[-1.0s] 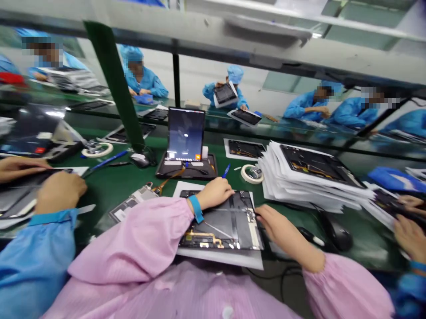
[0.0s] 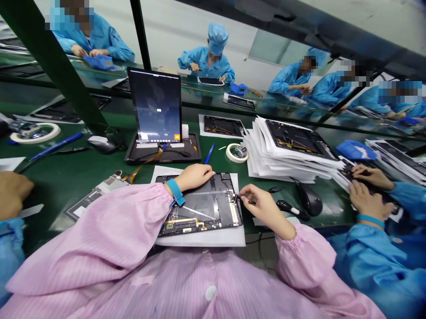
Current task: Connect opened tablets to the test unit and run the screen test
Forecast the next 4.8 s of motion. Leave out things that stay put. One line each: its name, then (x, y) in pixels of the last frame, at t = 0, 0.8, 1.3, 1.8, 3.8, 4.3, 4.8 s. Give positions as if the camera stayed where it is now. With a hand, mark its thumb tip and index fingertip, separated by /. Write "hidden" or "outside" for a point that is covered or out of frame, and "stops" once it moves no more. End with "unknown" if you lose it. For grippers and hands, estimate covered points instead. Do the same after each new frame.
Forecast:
black test cables with plugs: (283, 206) (280, 204) (281, 203) (281, 203) (272, 202) stops
right hand: (244, 200)/(240, 196) (243, 199)/(236, 192) (243, 199)/(235, 194) (244, 198)/(237, 192) (309, 191)/(315, 187) unknown

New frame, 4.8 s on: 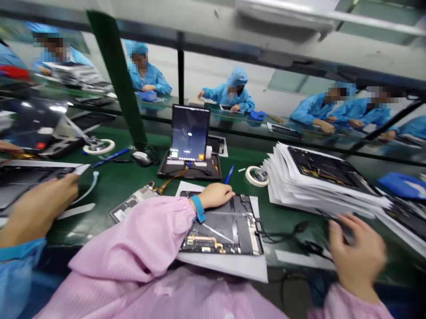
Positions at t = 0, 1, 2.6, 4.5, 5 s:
black computer mouse: (345, 232) (350, 244) (350, 244) hidden (348, 237)
black test cables with plugs: (296, 236) (294, 240) (305, 243) (289, 241) (289, 241)
right hand: (328, 225)/(324, 212) (269, 212)/(274, 224) (317, 219)/(314, 210) unknown

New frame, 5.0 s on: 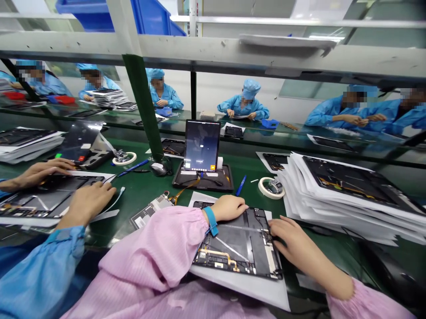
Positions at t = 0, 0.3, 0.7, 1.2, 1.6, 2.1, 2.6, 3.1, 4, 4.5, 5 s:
opened tablet on white foam sheet: (237, 241) (237, 239) (239, 240) (237, 241) (235, 242) (236, 242) (228, 238) stops
blue pen: (241, 184) (241, 184) (241, 184) (241, 184) (241, 184) (241, 184) (250, 197) (304, 211) (297, 228) (297, 229) (242, 188)
left hand: (248, 207)/(241, 211) (247, 206)/(242, 209) (248, 207)/(243, 211) (248, 207)/(243, 212) (249, 209)/(243, 214) (250, 204)/(246, 207) (184, 167)/(184, 163) (193, 163)/(190, 163) (215, 231)/(208, 224) (216, 231)/(209, 226) (208, 222)/(208, 225)
right hand: (276, 239)/(272, 241) (277, 236)/(276, 239) (274, 240)/(277, 240) (273, 240)/(277, 241) (275, 242)/(273, 243) (267, 207)/(263, 205) (259, 195)/(247, 187) (278, 199)/(279, 201) (268, 223)/(272, 227) (271, 226)/(274, 230) (259, 184)/(256, 175)

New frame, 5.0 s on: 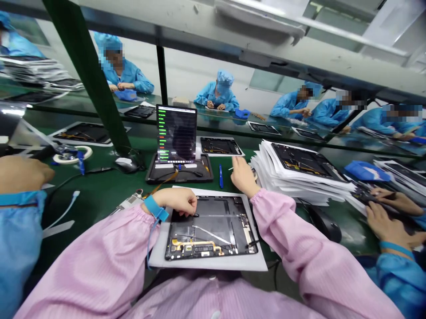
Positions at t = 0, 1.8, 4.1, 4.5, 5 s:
opened tablet on white foam sheet: (212, 227) (240, 144) hidden (219, 144) (219, 144)
opened tablet on white foam sheet: (306, 161) (306, 161) hidden (220, 220) (212, 217)
orange flex ribbon cable: (156, 189) (155, 192) (182, 164) (194, 178) (201, 204)
left hand: (190, 213)/(190, 216) (194, 179)/(197, 182) (185, 161)/(183, 163) (197, 180)/(194, 183) (197, 203)/(200, 206)
right hand: (237, 170)/(233, 162) (239, 133)/(242, 129) unknown

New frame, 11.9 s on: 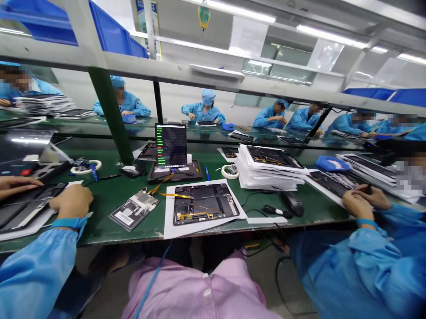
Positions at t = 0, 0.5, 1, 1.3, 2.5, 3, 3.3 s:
opened tablet on white foam sheet: (204, 203) (204, 203) (204, 204) (203, 205) (201, 200) (196, 197) (196, 197)

